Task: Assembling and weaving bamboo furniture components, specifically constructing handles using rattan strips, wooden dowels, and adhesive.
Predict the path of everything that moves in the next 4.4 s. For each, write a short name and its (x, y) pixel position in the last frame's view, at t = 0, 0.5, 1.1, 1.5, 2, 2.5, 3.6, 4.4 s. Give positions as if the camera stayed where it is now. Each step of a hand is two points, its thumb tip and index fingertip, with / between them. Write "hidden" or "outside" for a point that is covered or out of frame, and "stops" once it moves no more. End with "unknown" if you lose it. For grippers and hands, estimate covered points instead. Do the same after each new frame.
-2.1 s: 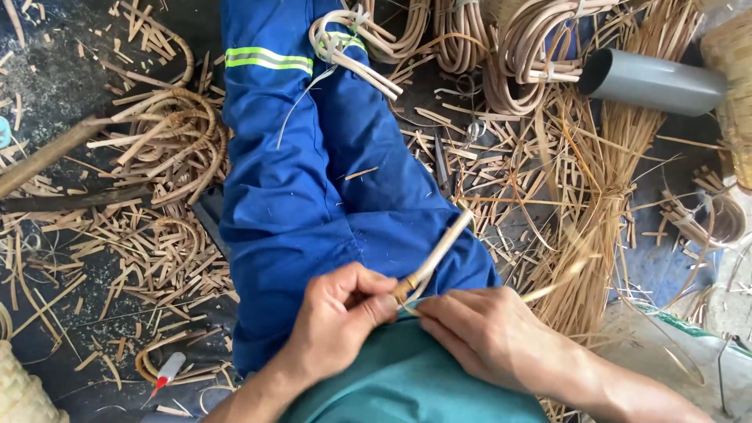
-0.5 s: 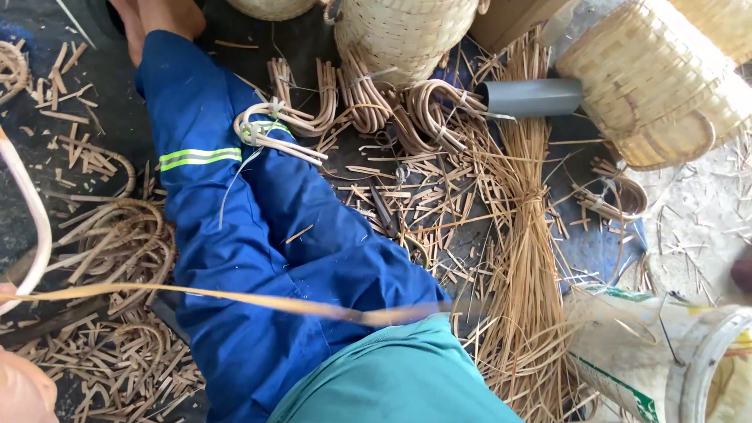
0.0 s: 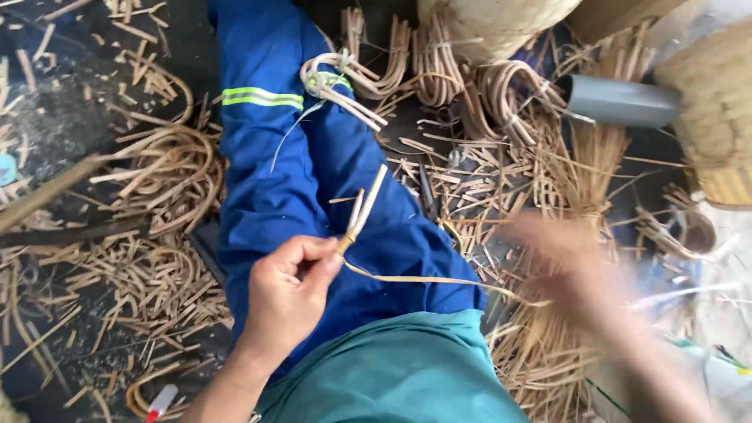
U-shaped rattan handle: (349, 239) (349, 252) (351, 260) (346, 268) (361, 297) (349, 275) (349, 263) (360, 280)
long thin rattan strip: (429, 280) (482, 277) (403, 345) (430, 369) (451, 317) (419, 349) (424, 188) (447, 197)
left hand: (336, 255)/(335, 246) (337, 267)/(340, 258) (337, 275)/(341, 265) (335, 281)/(339, 272) (355, 312)/(350, 307) (355, 310)/(352, 304) (335, 276)/(341, 268) (352, 285)/(337, 281)
right hand: (505, 287)/(500, 242) (374, 285)/(375, 268) (401, 339)/(370, 316) (380, 335)/(350, 310) (349, 285)/(347, 266) (364, 311)/(351, 293) (448, 261)/(439, 242) (354, 264)/(360, 276)

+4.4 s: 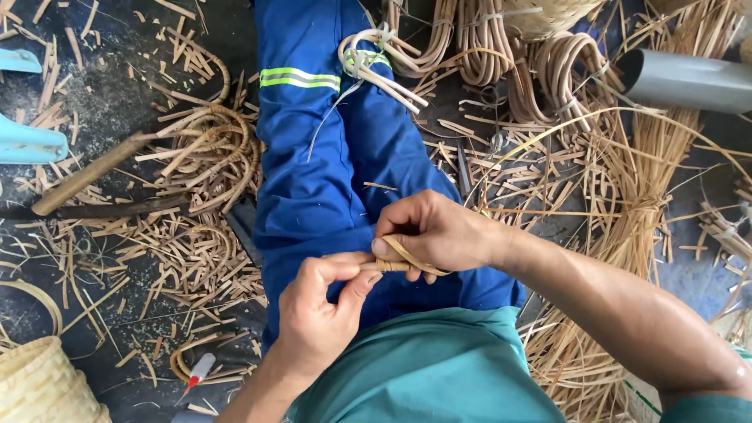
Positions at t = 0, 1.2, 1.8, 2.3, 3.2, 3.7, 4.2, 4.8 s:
U-shaped rattan handle: (382, 266) (382, 250) (388, 246) (367, 245) (367, 237) (394, 280) (363, 259) (373, 280)
long thin rattan strip: (482, 182) (427, 288) (399, 290) (452, 350) (456, 301) (470, 203) (434, 217) (419, 284)
left hand: (372, 271)/(358, 266) (365, 266)/(365, 257) (374, 260)/(376, 256) (353, 254)/(351, 249) (375, 268)/(381, 270) (371, 282)/(378, 263) (344, 270)/(355, 260) (371, 284)/(373, 268)
right hand: (376, 249)/(381, 260) (450, 331)/(448, 291) (415, 299)/(408, 287) (388, 301)/(364, 273) (391, 280)/(374, 262) (372, 243)/(374, 258) (491, 194)/(490, 189) (375, 276)/(372, 266)

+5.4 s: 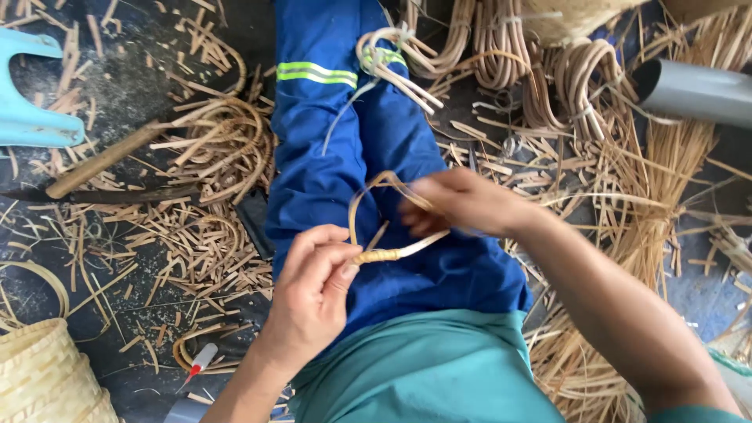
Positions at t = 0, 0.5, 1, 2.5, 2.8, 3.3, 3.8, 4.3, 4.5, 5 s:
U-shaped rattan handle: (376, 255) (365, 239) (385, 247) (388, 235) (386, 244) (417, 268) (400, 257) (366, 228) (395, 236) (421, 265)
long thin rattan strip: (394, 182) (420, 268) (448, 355) (417, 297) (405, 348) (453, 226) (463, 218) (422, 309) (419, 322) (433, 306)
left hand: (354, 263)/(357, 249) (347, 248)/(353, 242) (390, 269)/(396, 263) (367, 245)/(374, 236) (385, 246)/(391, 239) (399, 272)/(392, 257) (374, 262)/(377, 250) (343, 244)/(349, 236) (374, 249)/(381, 240) (405, 275)/(396, 267)
right hand: (419, 194)/(412, 215) (501, 283)/(498, 275) (406, 287)/(385, 269) (464, 294)/(446, 274) (400, 279)/(383, 270) (401, 235)/(406, 246) (470, 185)/(455, 207) (514, 293)/(497, 295) (466, 309)/(455, 292) (401, 243)/(407, 241)

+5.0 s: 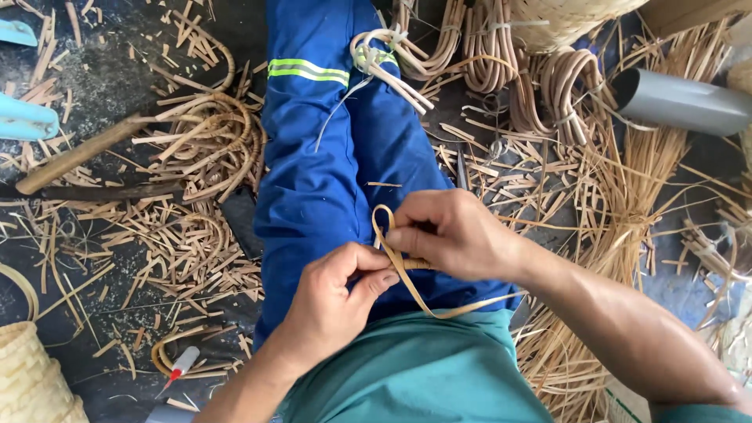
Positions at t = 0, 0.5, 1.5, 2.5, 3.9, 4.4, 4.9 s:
U-shaped rattan handle: (411, 264) (400, 248) (389, 220) (442, 287) (393, 239) (385, 238) (392, 220)
long thin rattan strip: (423, 305) (458, 272) (401, 277) (560, 302) (388, 251) (388, 254) (390, 245)
left hand: (395, 274)/(386, 266) (382, 256)/(384, 242) (366, 240)/(367, 231) (403, 359)/(442, 350) (379, 255)/(379, 231) (373, 249)/(376, 236) (376, 237)/(381, 226)
right hand: (392, 241)/(398, 239) (413, 206)/(406, 212) (420, 305)/(413, 254) (436, 378)/(436, 382) (403, 267)/(401, 250) (400, 263)/(389, 251) (397, 262)/(383, 254)

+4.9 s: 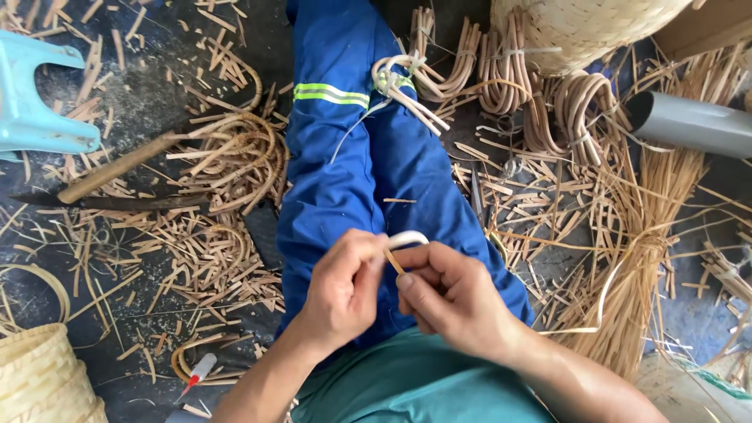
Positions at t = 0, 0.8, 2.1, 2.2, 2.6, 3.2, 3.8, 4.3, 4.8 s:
U-shaped rattan handle: (397, 240) (383, 244) (390, 260) (396, 258) (385, 221) (398, 244) (393, 242) (390, 246) (367, 228)
long thin rattan strip: (396, 264) (393, 280) (547, 236) (536, 269) (389, 281) (405, 261) (566, 216) (393, 277) (380, 277)
left hand: (382, 256)/(387, 246) (345, 253)/(355, 245) (374, 269)/(371, 259) (377, 271)/(376, 263) (358, 243)/(356, 235) (373, 262)/(380, 259) (378, 255)/(376, 237) (366, 266)/(368, 252) (349, 249)/(347, 243)
right hand: (403, 281)/(390, 273) (413, 294)/(406, 294) (427, 294)/(402, 273) (434, 325)/(403, 294) (401, 304)/(398, 290) (424, 270)/(413, 276) (419, 275)/(401, 251) (404, 297)/(390, 268) (401, 304)/(390, 303)

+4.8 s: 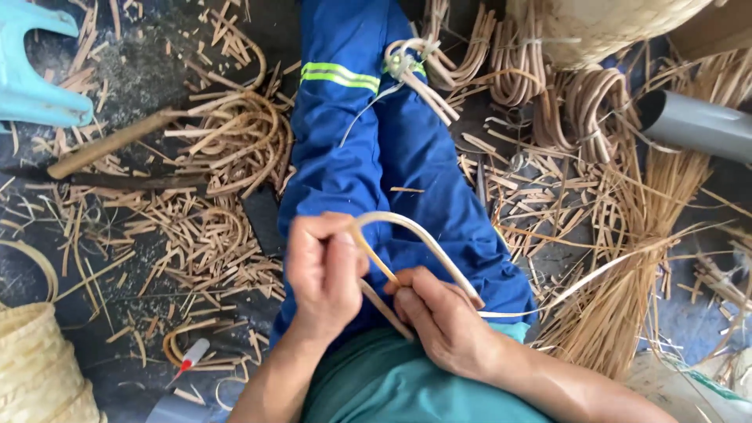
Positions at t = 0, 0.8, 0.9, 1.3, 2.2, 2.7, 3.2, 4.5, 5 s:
U-shaped rattan handle: (374, 216) (392, 208) (393, 206) (408, 246) (405, 241) (394, 238) (416, 260) (400, 230) (394, 229)
long thin rattan strip: (382, 267) (397, 251) (394, 251) (403, 221) (392, 242) (390, 272) (412, 223) (396, 263) (582, 247)
left hand: (353, 238)/(352, 232) (370, 222)/(376, 209) (368, 218)/(375, 210) (376, 253)/(386, 246) (375, 247)/(385, 238) (378, 246)/(382, 233) (395, 261)/(401, 257) (380, 236)/(390, 222) (377, 240)/(385, 225)
right hand: (404, 296)/(391, 294) (418, 298)/(403, 278) (413, 291)/(398, 281) (410, 199)/(406, 202) (423, 240)/(421, 247) (452, 352)/(417, 312) (425, 196)/(422, 194) (431, 337)/(409, 287) (433, 273)/(415, 255)

